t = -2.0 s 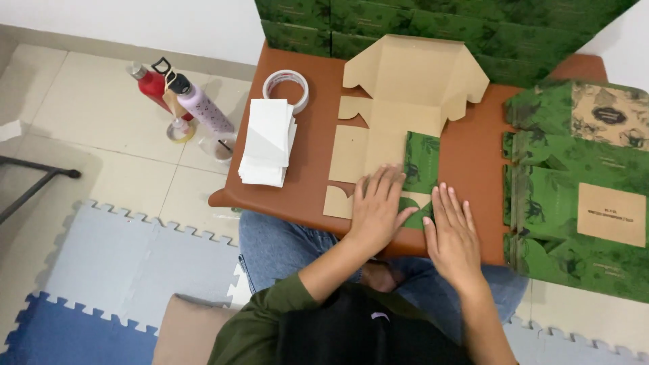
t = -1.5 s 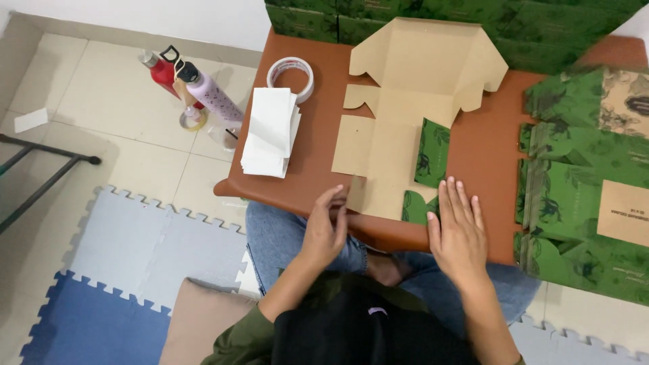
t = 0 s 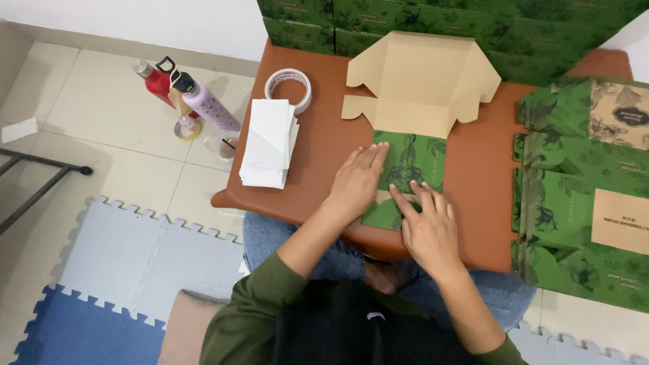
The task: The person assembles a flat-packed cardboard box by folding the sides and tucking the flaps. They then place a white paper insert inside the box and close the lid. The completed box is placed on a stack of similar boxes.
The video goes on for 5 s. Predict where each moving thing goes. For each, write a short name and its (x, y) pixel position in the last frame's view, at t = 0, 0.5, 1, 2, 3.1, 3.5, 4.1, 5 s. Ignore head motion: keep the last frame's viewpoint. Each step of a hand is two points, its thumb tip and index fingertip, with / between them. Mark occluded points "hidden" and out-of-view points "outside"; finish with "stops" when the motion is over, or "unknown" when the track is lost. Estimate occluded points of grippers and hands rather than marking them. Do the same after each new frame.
green and brown floral cardboard box: (411, 132) (413, 131) (416, 130) (411, 169) (423, 167) (399, 167) (404, 171) (398, 165)
left hand: (380, 169)/(386, 146) (394, 161)/(382, 125) (395, 131)/(397, 103) (380, 138)/(369, 114) (376, 116)/(379, 93) (340, 166)/(315, 146) (417, 208)/(438, 195) (438, 221)/(444, 220)
right hand: (410, 218)/(391, 191) (411, 218)/(392, 193) (412, 220)/(391, 195) (446, 149)/(454, 127) (485, 113)/(471, 89) (497, 277)/(512, 229) (501, 245)/(495, 239) (492, 223)/(471, 211)

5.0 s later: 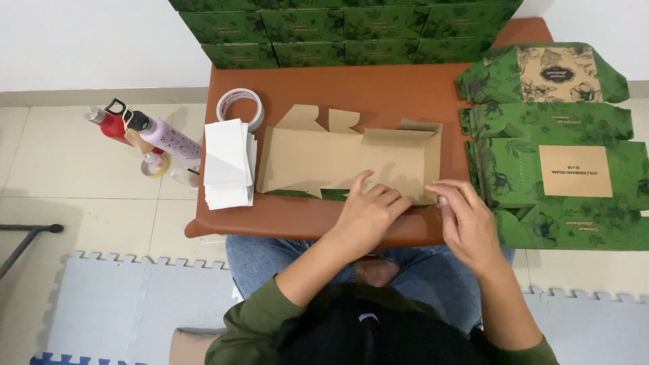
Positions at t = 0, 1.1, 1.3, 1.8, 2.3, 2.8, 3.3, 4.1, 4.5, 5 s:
green and brown floral cardboard box: (352, 160) (362, 153) (361, 151) (363, 146) (366, 140) (368, 141) (368, 139) (357, 147) stops
left hand: (399, 205)/(405, 203) (326, 232)/(322, 229) (326, 229)/(320, 228) (344, 207)/(338, 215) (352, 205)/(346, 207) (355, 205)/(347, 209) (363, 216)/(350, 207) (344, 217)/(353, 198) (349, 195)/(350, 195) (356, 196)/(357, 198)
right hand: (447, 196)/(426, 189) (363, 206)/(364, 206) (362, 199)/(361, 197) (369, 193)/(359, 197) (425, 180)/(417, 177) (383, 189)/(374, 189) (372, 197)/(361, 201) (384, 212)/(375, 208) (387, 203)/(377, 200) (387, 204)/(379, 201)

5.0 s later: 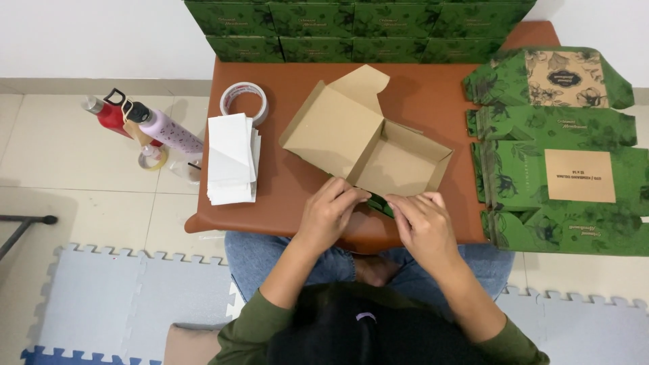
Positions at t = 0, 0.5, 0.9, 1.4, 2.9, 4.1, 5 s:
green and brown floral cardboard box: (365, 145) (366, 144) (364, 146) (381, 145) (385, 137) stops
white paper insert: (230, 154) (230, 154) (230, 154) (230, 154) (236, 203) (391, 169) (385, 158)
left hand: (363, 195)/(364, 198) (363, 194)/(363, 202) (370, 198)/(368, 199) (371, 223)/(366, 214) (203, 197)/(186, 191) (363, 153)/(373, 149) (369, 174)/(365, 169)
right hand: (394, 205)/(385, 201) (391, 205)/(384, 201) (388, 205)/(380, 200) (414, 212)/(411, 202) (268, 215)/(255, 215) (416, 154)/(406, 159) (391, 172)/(394, 168)

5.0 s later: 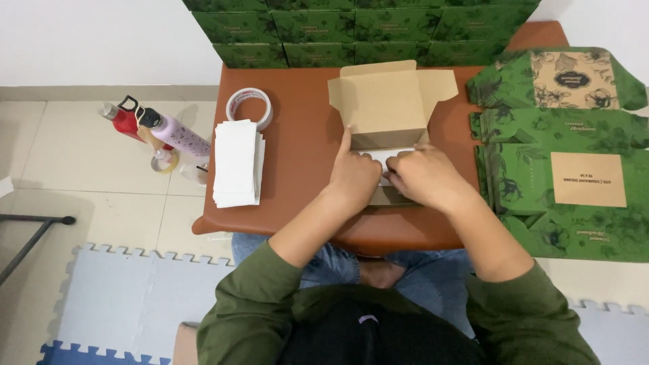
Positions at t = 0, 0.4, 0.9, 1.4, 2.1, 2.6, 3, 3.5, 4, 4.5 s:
green and brown floral cardboard box: (387, 137) (390, 139) (394, 167) (392, 168) stops
left hand: (371, 178)/(368, 173) (359, 116)/(360, 102) (338, 169)/(340, 141) (346, 186)/(343, 145) (339, 195)/(340, 144) (340, 201)/(346, 161) (353, 204)/(352, 196) (353, 202)/(353, 200) (353, 205)/(354, 201) (348, 205)/(355, 200)
right hand: (394, 176)/(397, 172) (448, 83)/(464, 50) (450, 166)/(449, 137) (438, 195)/(436, 156) (430, 195)/(431, 156) (442, 199)/(431, 176) (431, 196)/(431, 191) (439, 200)/(430, 199) (432, 199)/(428, 198) (428, 203)/(425, 199)

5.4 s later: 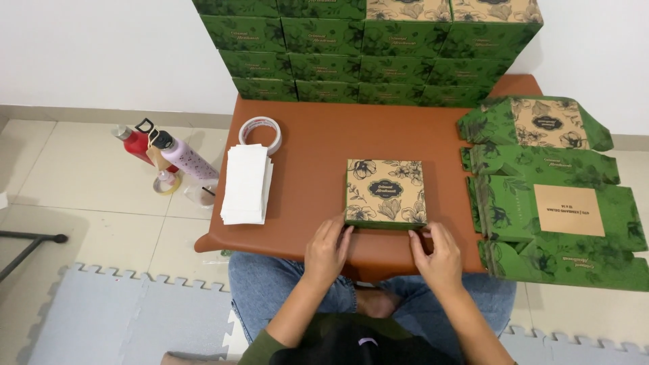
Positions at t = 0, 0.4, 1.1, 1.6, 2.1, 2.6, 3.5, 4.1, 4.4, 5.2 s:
green and brown floral cardboard box: (385, 193) (386, 193) (386, 193) (386, 192) (399, 163) (429, 9) outside outside outside hidden
left hand: (352, 229)/(348, 216) (350, 230)/(348, 215) (350, 230)/(347, 216) (350, 230)/(348, 216) (353, 198)/(354, 179) (371, 38)/(369, 15) (383, 48)/(378, 0) (370, 216)/(366, 190) (368, 225)/(364, 201) (371, 278)/(381, 230)
right hand: (413, 233)/(422, 230) (412, 233)/(421, 234) (413, 233)/(422, 234) (412, 233)/(421, 232) (414, 210)/(428, 214) (450, 65)/(465, 63) (441, 36)/(453, 14) (386, 228)/(391, 201) stops

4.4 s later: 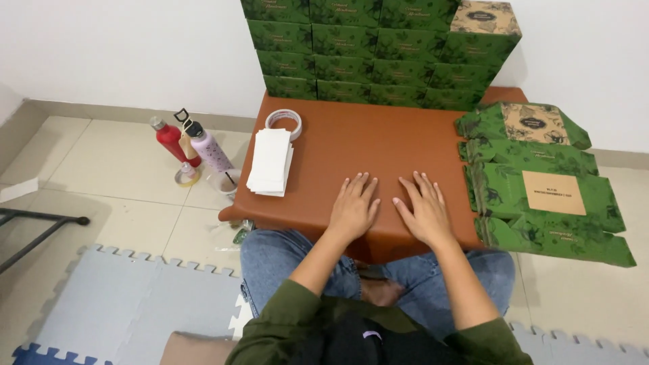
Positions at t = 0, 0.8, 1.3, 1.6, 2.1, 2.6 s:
left hand: (379, 201)/(376, 181) (381, 248)/(391, 204) (370, 243)/(393, 199) (404, 244)/(401, 197) (490, 234)/(472, 189) (495, 234)/(470, 189)
right hand: (395, 200)/(400, 180) (396, 201)/(402, 182) (402, 206)/(407, 189) (438, 246)/(440, 226) (484, 243)/(503, 215) (530, 243)/(534, 213)

